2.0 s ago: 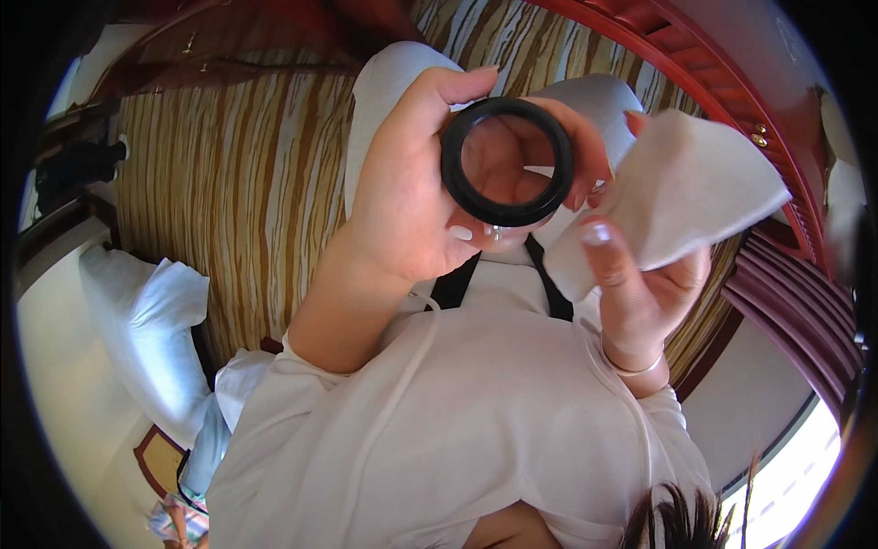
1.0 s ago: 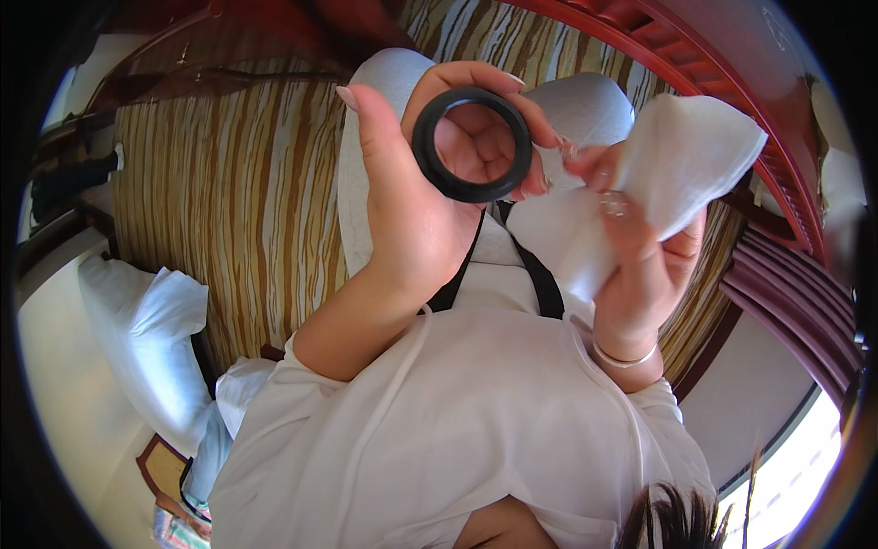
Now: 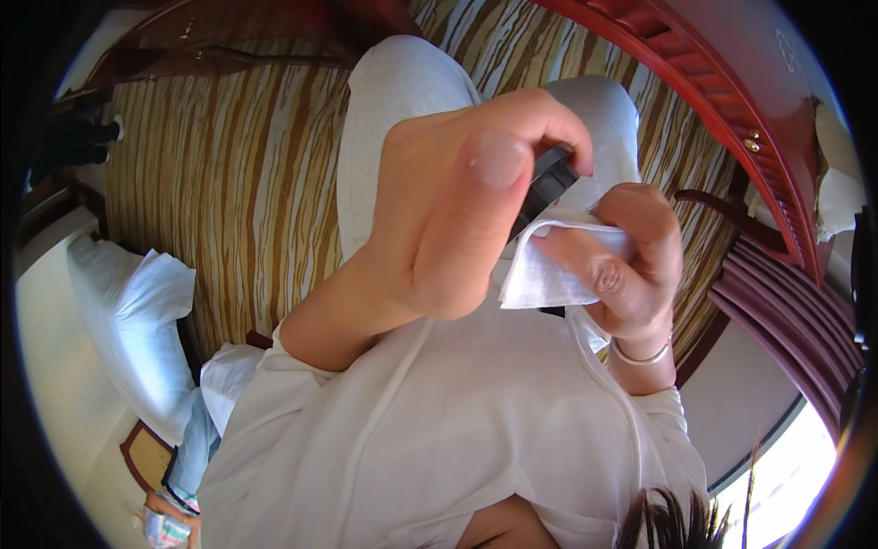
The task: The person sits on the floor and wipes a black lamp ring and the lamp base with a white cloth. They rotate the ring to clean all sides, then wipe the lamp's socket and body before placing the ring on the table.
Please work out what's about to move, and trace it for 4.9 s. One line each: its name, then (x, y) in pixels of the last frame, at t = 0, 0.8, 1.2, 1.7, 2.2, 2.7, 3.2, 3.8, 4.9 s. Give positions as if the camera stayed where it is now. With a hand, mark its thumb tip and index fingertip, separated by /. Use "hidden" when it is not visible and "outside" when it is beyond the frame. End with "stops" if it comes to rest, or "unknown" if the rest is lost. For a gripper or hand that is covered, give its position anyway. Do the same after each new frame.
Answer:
black plastic lamp ring: (542, 187) (475, 99) (511, 118) (488, 149) (464, 133) (472, 328) (489, 323) (499, 129) (529, 204)
white cloth: (560, 264) (578, 178) (675, 197) (517, 193) (560, 169) (550, 341) (535, 339) (531, 186) (632, 194)
left hand: (502, 130)/(561, 171) (267, 154)/(511, 32) (269, 93)/(566, 68) (356, 224)/(541, 91) (323, 285)/(509, 58) (368, 412)/(582, 146) (496, 366)/(556, 192) (475, 244)/(527, 87) (551, 109)/(589, 249)
right hand: (555, 263)/(546, 237) (593, 232)/(552, 167) (661, 226)/(631, 175) (528, 227)/(500, 189) (555, 210)/(534, 174) (517, 306)/(539, 289) (497, 305)/(492, 296) (536, 220)/(510, 190) (619, 236)/(618, 219)

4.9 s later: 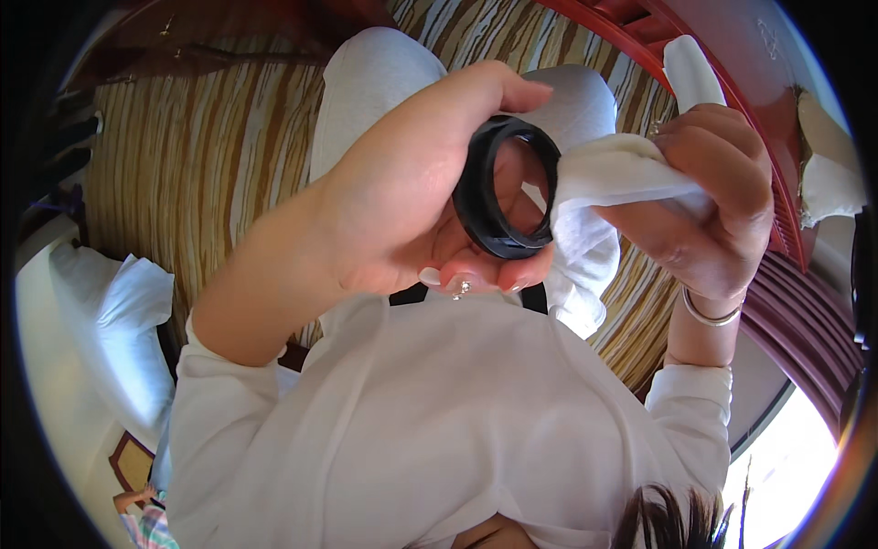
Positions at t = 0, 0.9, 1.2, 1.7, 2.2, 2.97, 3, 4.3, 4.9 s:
black plastic lamp ring: (508, 187) (533, 144) (533, 148) (552, 158) (622, 139) (625, 126) (599, 161) (541, 231) (548, 272)
white cloth: (617, 176) (640, 188) (629, 173) (607, 192) (543, 240) (652, 222) (659, 232) (554, 291) (565, 307)
left hand: (529, 88)/(574, 233) (555, 66)/(566, 180) (557, 58)/(563, 175) (585, 56)/(568, 163) (590, 40)/(576, 156) (724, 162)/(593, 171) (713, 163)/(592, 169) (163, 370)/(589, 177) (243, 467)/(584, 202)
right hand: (604, 222)/(604, 199) (633, 192)/(612, 183) (609, 203)/(618, 192) (584, 216)/(585, 212) (550, 247)/(534, 219) (574, 225)/(597, 231) (571, 226)/(592, 231) (533, 319)/(556, 298) (521, 306)/(541, 300)

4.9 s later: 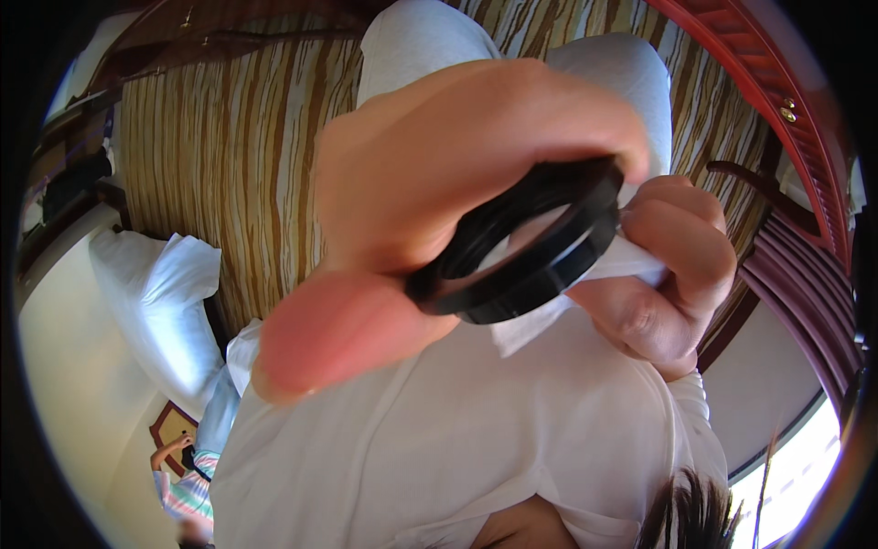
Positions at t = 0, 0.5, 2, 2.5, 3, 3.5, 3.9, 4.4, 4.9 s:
black plastic lamp ring: (516, 242) (528, 212) (529, 115) (500, 98) (602, 190) (647, 187) (698, 245) (718, 284) (705, 232)
white cloth: (583, 281) (572, 274) (776, 137) (672, 214) (653, 239) (581, 231) (733, 238) (694, 247) (696, 207)
left hand: (215, 420)/(585, 162) (206, 380)/(576, 113) outside/(610, 77) (244, 120)/(575, 19) (245, 255)/(664, 80) (360, 350)/(693, 99) (635, 440)/(695, 64) (727, 361)/(762, 168) (715, 283)/(713, 122)
right hand: (540, 278)/(550, 274) (533, 254)/(539, 252) (830, 187)/(755, 60) (647, 221)/(658, 193) (610, 261)/(645, 246) (617, 268)/(589, 229) (707, 253)/(725, 215) (647, 279)/(713, 217) (670, 243)/(734, 213)

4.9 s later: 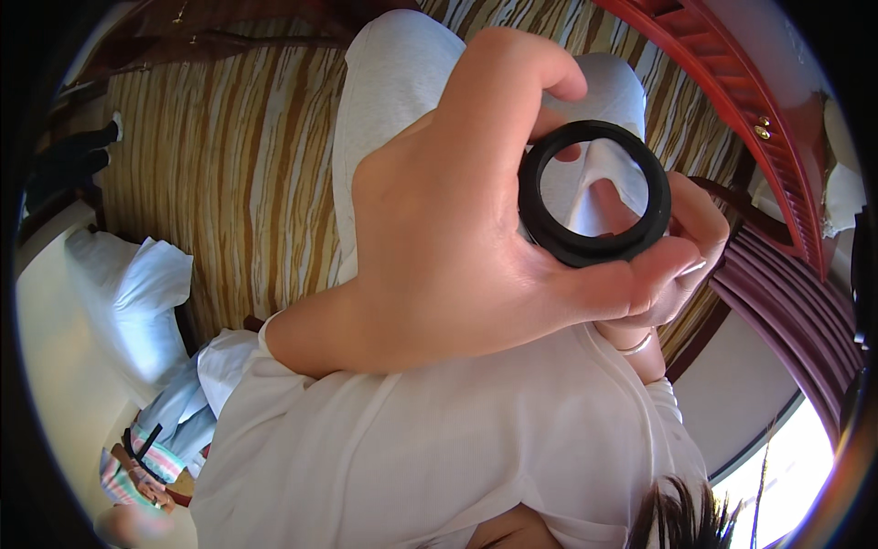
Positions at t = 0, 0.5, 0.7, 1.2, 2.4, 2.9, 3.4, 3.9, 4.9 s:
black plastic lamp ring: (594, 194) (597, 188) (589, 183) (551, 164) (524, 170) (509, 128) (505, 134) (437, 87) (467, 127)
white cloth: (601, 181) (596, 169) (587, 168) (542, 163) (520, 165) (507, 121) (504, 126) (543, 150) (585, 154)
left hand: (626, 255)/(576, 78) (633, 235)/(580, 147) (611, 225)/(579, 130) (578, 207)/(571, 122) (573, 239)/(582, 138) (553, 147)/(537, 98) (549, 158)/(539, 114) (481, 112)/(493, 22) (533, 378)/(647, 278)
right hand: (574, 219)/(647, 185) (579, 201)/(620, 173) (559, 203)/(572, 170) (544, 203)/(526, 181) (498, 209)/(502, 182) (537, 179)/(531, 145) (522, 184)/(510, 162) (544, 163)/(516, 122) (633, 120)/(589, 83)

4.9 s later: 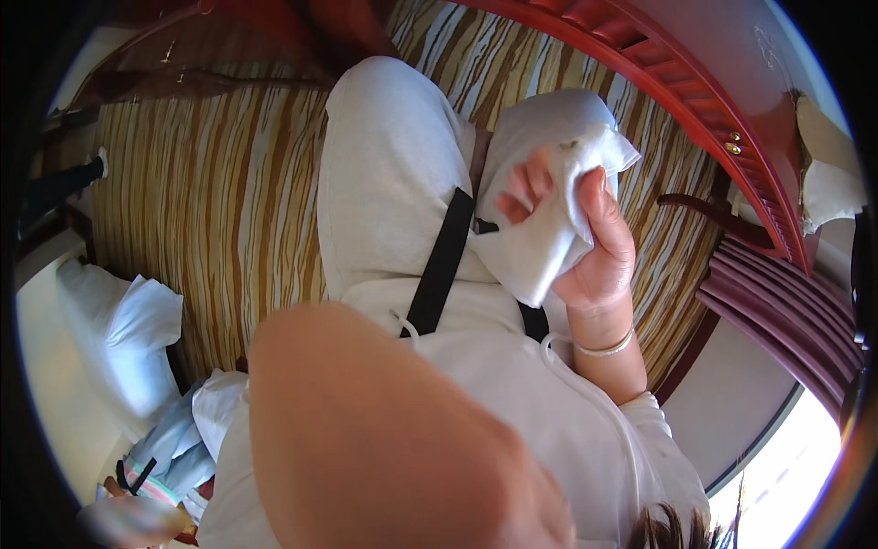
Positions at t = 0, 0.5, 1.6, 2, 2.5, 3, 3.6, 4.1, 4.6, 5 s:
black plastic lamp ring: (447, 205) (460, 222) (432, 120) (547, 244) (511, 258) (482, 231) (465, 225) (459, 235) (408, 195) (427, 215)
white cloth: (556, 213) (587, 140) (526, 170) (530, 229) (552, 250) (527, 216) (484, 212) (463, 259) (440, 199) (480, 204)
left hand: (512, 429)/(597, 356) (483, 277)/(564, 201) (343, 73)/(462, 89) (578, 388)/(575, 108) (586, 391)/(517, 78) (562, 292)/(474, 83) (537, 271)/(461, 83) (502, 344)/(488, 135) (491, 317)/(453, 113) (515, 337)/(462, 131)
right hand: (601, 175)/(559, 143) (610, 161)/(583, 136) (527, 205)/(518, 169) (489, 278)/(500, 229) (500, 242)/(504, 231) (477, 250)/(515, 213) (439, 243)/(481, 192) (433, 291)/(430, 263) (435, 265)/(414, 206) (428, 227)/(441, 218)

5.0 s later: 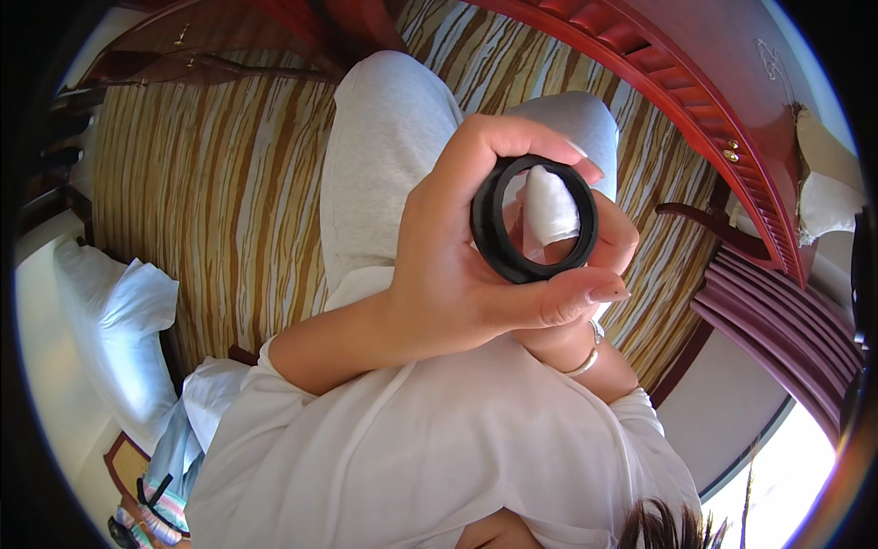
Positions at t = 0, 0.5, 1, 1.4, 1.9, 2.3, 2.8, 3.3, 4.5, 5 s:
black plastic lamp ring: (535, 220) (528, 210) (528, 216) (518, 195) (513, 213) (479, 256) (415, 103) (453, 157) (481, 241) (446, 142)
white cloth: (550, 210) (535, 201) (533, 216) (525, 179) (516, 211) (481, 275) (526, 216) (549, 220) (535, 249) (592, 191)
left hand: (603, 331)/(571, 148) (598, 264)/(555, 145) (595, 269)/(572, 159) (572, 226)/(536, 136) (551, 267)/(566, 170) (390, 314)/(536, 256) (397, 183)/(435, 34) (490, 340)/(454, 65) (494, 356)/(525, 124) (235, 204)/(499, 92)
right hand: (494, 227)/(518, 220) (475, 243)/(505, 209) (461, 258)/(484, 205) (483, 229)/(497, 188) (489, 260)/(477, 205) (483, 310)/(455, 252) (525, 249)/(485, 170) (569, 202)/(513, 148) (515, 263)/(485, 222) (561, 225)/(549, 196)

